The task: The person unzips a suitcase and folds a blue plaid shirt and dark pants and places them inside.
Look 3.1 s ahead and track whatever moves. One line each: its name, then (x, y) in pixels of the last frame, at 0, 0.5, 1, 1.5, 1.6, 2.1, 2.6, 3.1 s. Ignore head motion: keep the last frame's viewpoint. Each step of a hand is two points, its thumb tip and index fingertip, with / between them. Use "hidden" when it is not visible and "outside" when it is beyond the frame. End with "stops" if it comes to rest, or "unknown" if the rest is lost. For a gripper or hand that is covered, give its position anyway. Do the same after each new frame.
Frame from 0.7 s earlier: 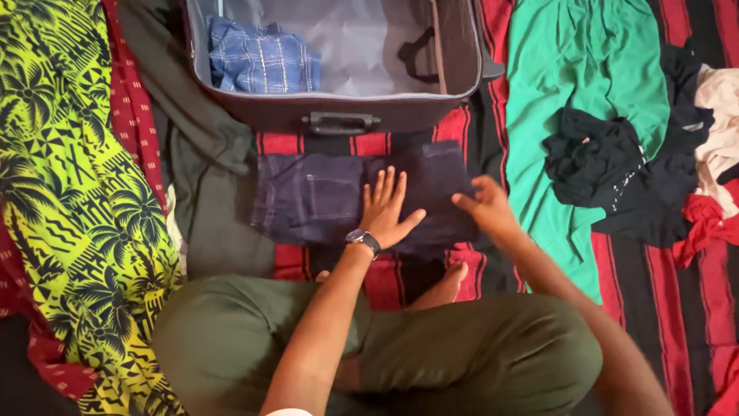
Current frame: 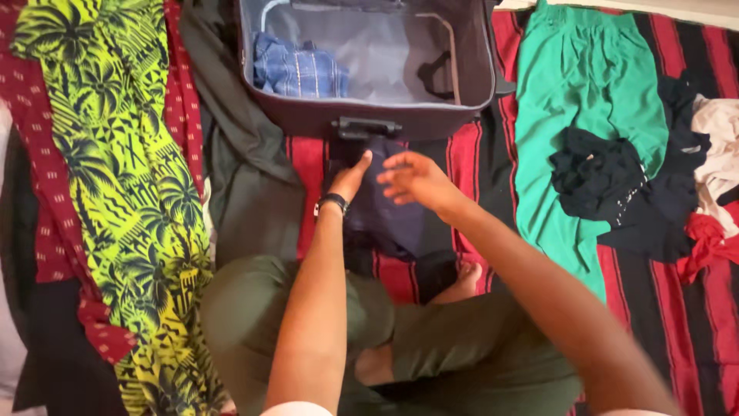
dark navy pants: (379, 199) (365, 196) (357, 195) (361, 192) (363, 194) (366, 198) (438, 153) (414, 10)
left hand: (369, 152)/(356, 164) (338, 176)/(317, 170) (363, 189)/(345, 156) (366, 183)/(347, 148) (362, 180)/(337, 144) (348, 178)/(325, 187) (402, 137)/(387, 90) (380, 43)/outside
right hand: (394, 175)/(390, 167) (387, 187)/(398, 182) (347, 231)/(371, 193) (348, 224)/(373, 189) (353, 224)/(376, 191) (400, 203)/(408, 187) (457, 185)/(512, 144) (439, 38)/outside

